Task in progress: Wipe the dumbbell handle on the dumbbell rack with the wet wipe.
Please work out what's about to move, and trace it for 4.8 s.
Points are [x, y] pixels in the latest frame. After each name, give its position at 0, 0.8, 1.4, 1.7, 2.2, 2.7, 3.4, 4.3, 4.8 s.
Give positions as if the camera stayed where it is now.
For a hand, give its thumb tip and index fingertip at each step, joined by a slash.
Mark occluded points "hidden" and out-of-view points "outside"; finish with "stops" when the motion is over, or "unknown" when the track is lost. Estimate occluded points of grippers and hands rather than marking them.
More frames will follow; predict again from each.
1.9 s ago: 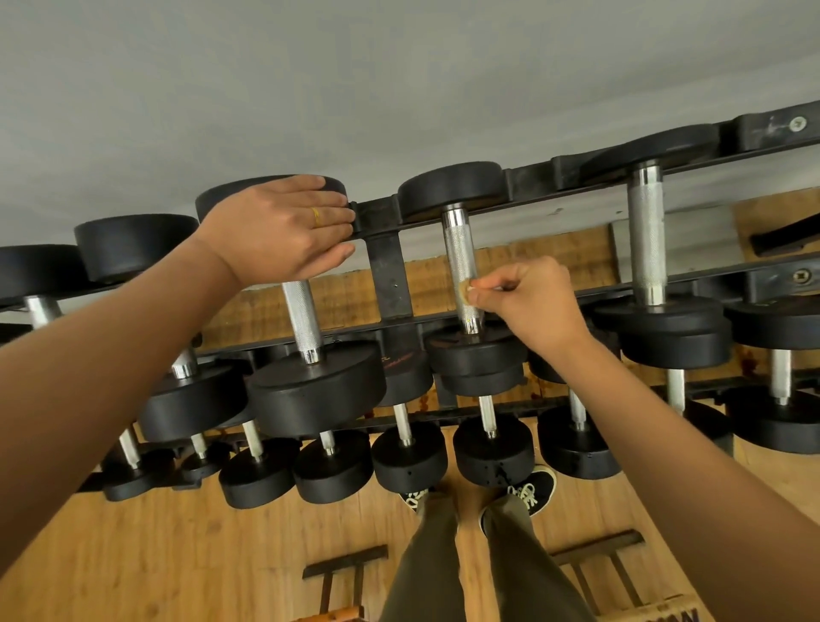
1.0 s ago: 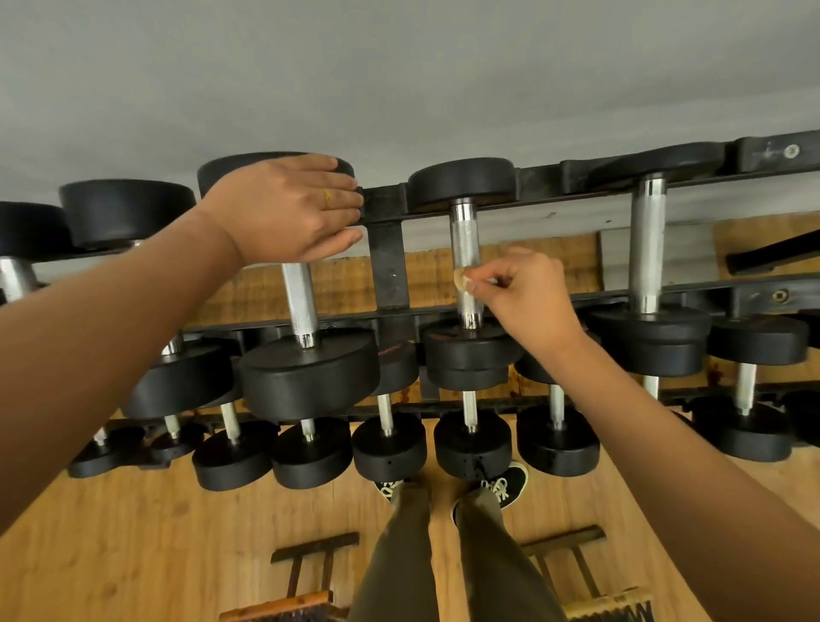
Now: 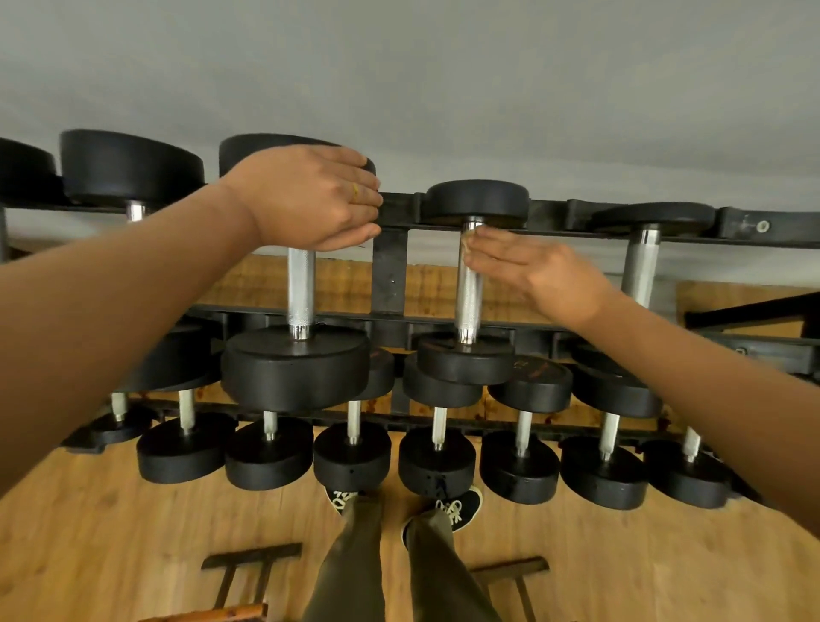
small stained wet wipe: [466, 239] hidden hidden hidden hidden hidden hidden hidden [468, 261]
left hand: [380, 223]/[368, 204] [377, 220]/[366, 200] [377, 218]/[367, 199] [341, 203]/[361, 164] [344, 198]/[359, 163] stops
right hand: [515, 279]/[473, 254] [513, 264]/[463, 247] [504, 332]/[456, 323] [505, 320]/[457, 305] [517, 280]/[458, 274] [506, 268]/[463, 262] [503, 298]/[448, 289] [498, 300]/[444, 275] [510, 291]/[467, 258]

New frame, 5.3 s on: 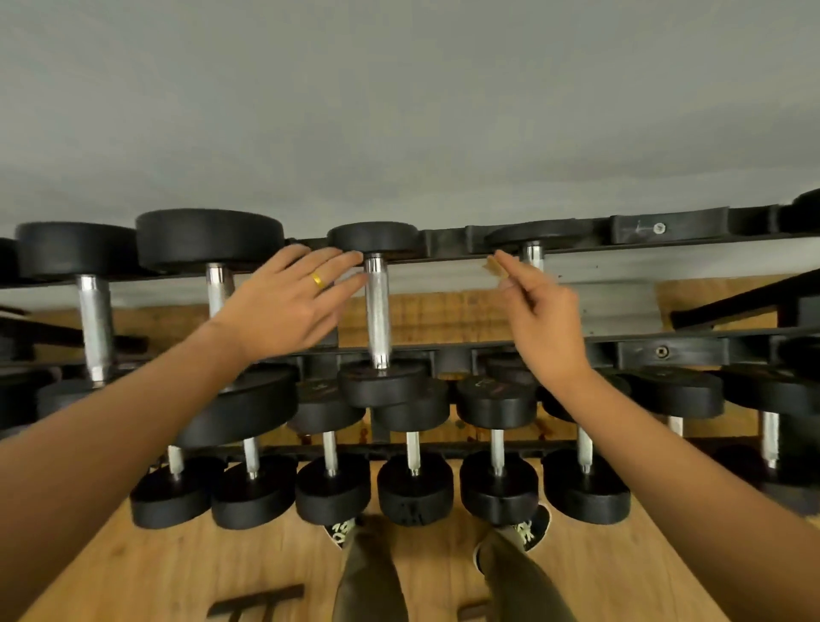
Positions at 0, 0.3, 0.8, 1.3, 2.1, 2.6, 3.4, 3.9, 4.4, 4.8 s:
small stained wet wipe: [495, 265] [537, 267] [567, 267] [554, 261] [554, 276] [551, 273] [551, 273] [552, 281] [557, 312] [551, 277]
left hand: [341, 298]/[354, 266] [401, 307]/[410, 267] [409, 278]/[423, 261] [429, 273]/[454, 246] [426, 277]/[418, 266] [424, 277]/[411, 267] stops
right hand: [507, 282]/[501, 251] [548, 279]/[545, 248] [578, 275]/[576, 254] [556, 269]/[553, 254] [554, 262]/[553, 250] [552, 271]/[547, 259] [554, 276]/[547, 260] [554, 287]/[550, 269] [556, 314]/[553, 299] [550, 284]/[546, 269]

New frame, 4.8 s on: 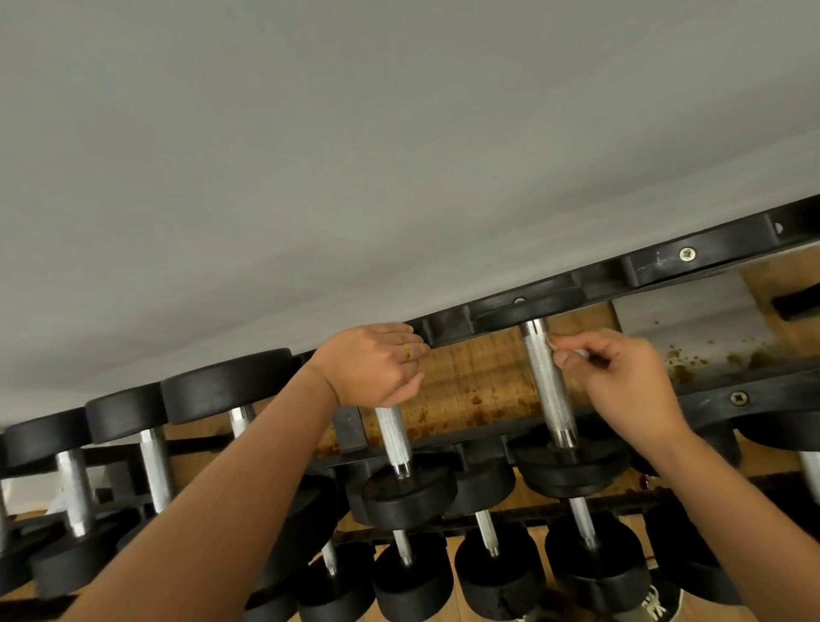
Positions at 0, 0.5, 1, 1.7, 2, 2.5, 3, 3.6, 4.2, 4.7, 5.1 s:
small stained wet wipe: [559, 349] [564, 369] [575, 419] [548, 330] [548, 340] [552, 379] [563, 429] [536, 332] [551, 380] [563, 406] [528, 338]
left hand: [421, 370]/[409, 363] [424, 370]/[417, 355] [414, 371]/[419, 339] [413, 368]/[418, 340] [413, 367]/[418, 339] [414, 368]/[419, 340] [414, 367]/[418, 339] [414, 367]/[417, 339] [411, 362]/[413, 338] [427, 438]/[420, 408] [441, 490]/[433, 452]
right hand: [559, 357]/[550, 341] [565, 372]/[556, 354] [585, 427]/[571, 408] [557, 335]/[552, 317] [554, 349]/[546, 338] [559, 389]/[552, 378] [567, 438]/[563, 429] [539, 334]/[535, 324] [549, 383]/[544, 380] [570, 409]/[554, 401] [559, 354]/[528, 343]

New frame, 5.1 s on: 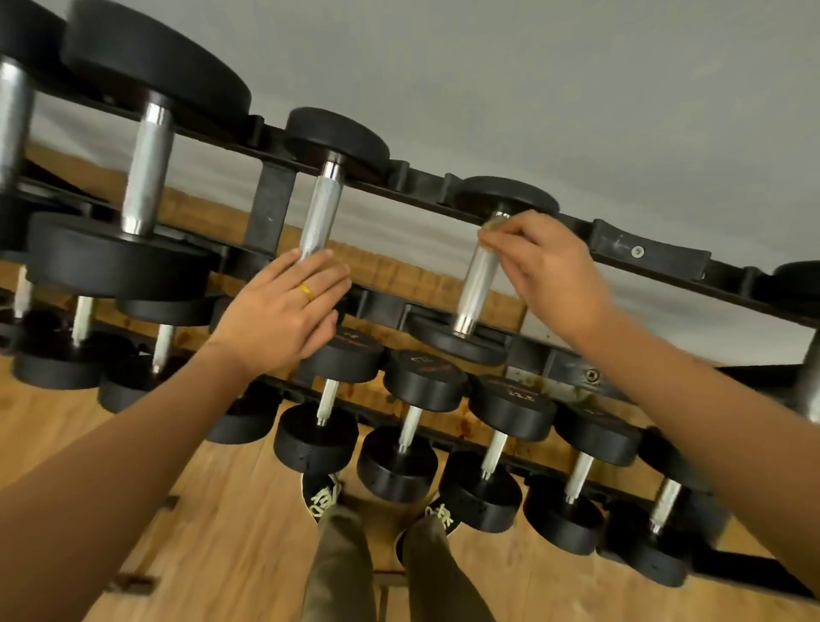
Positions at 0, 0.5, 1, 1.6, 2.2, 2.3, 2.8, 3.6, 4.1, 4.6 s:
small stained wet wipe: [492, 224] [474, 234] [472, 235] [469, 237] hidden hidden hidden hidden hidden hidden
right hand: [506, 254]/[490, 229] [512, 255]/[477, 246] [495, 323]/[458, 322] [512, 273]/[470, 257] [510, 255]/[469, 250] [523, 245]/[467, 246] [506, 291]/[453, 268] [439, 347]/[438, 313] [444, 294]/[453, 274] [456, 323]/[451, 299]

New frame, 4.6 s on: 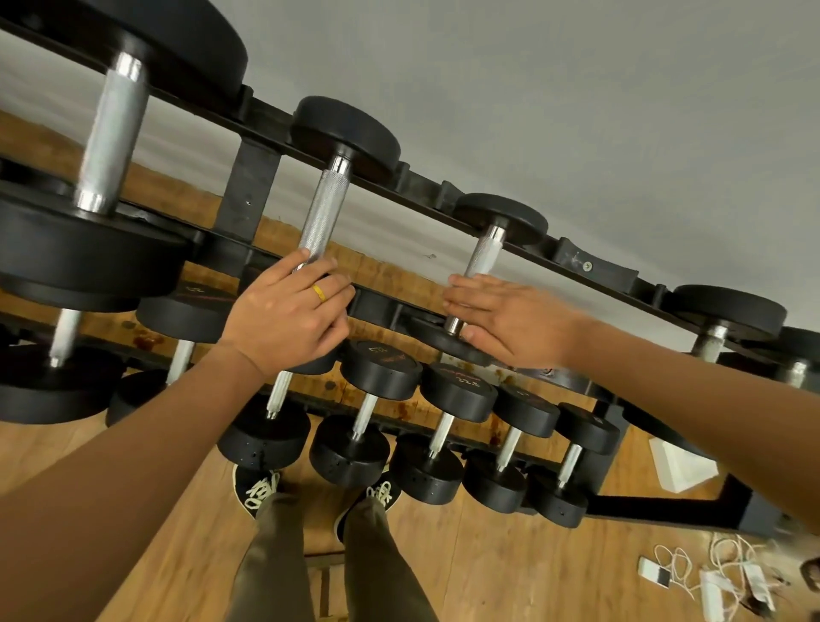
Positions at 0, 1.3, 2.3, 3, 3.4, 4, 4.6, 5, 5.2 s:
small stained wet wipe: hidden [739, 345] [732, 342] [719, 338] [715, 337] [708, 359] [715, 371] [732, 355] [730, 347]
left hand: [342, 297]/[346, 283] [599, 319]/[609, 287] [588, 283]/[646, 280] [593, 287]/[647, 277] [592, 286]/[634, 275] [600, 285]/[634, 274] [610, 288]/[637, 273] stops
right hand: [462, 327]/[447, 301] [746, 361]/[751, 338] [735, 356]/[732, 338] [720, 345]/[720, 335] [715, 346]/[717, 336] [707, 362]/[708, 350] [711, 372]/[715, 362] [735, 358]/[735, 348] [732, 347]/[734, 337]

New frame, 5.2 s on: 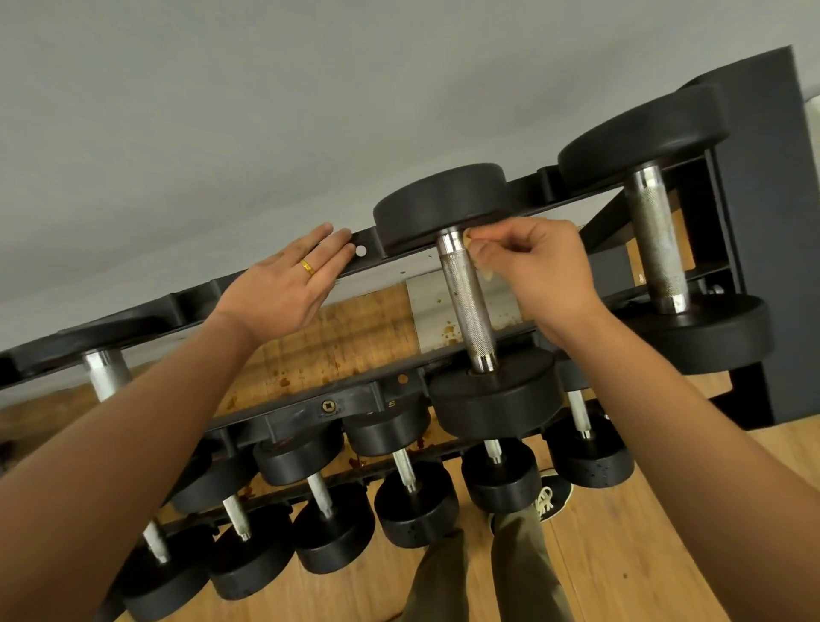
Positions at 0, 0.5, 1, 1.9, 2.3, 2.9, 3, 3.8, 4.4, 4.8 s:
small stained wet wipe: [473, 249] [471, 253] [485, 305] [481, 259] [471, 279] [472, 293] [469, 265] [483, 349] [448, 253] [466, 283]
left hand: [328, 273]/[343, 234] [329, 274]/[343, 235] [328, 278]/[346, 235] [320, 289]/[335, 237] [343, 292]/[335, 239] [347, 291]/[335, 238] [345, 291]/[333, 239] [341, 344]/[317, 301] [378, 414]/[344, 362] [382, 413]/[344, 363]
right hand: [475, 247]/[469, 233] [474, 255]/[467, 246] [487, 308]/[477, 301] [485, 252]/[478, 239] [476, 282]/[472, 269] [476, 291]/[472, 279] [467, 255]/[463, 245] [490, 353]/[484, 340] [473, 266]/[453, 250] [500, 299]/[467, 292]

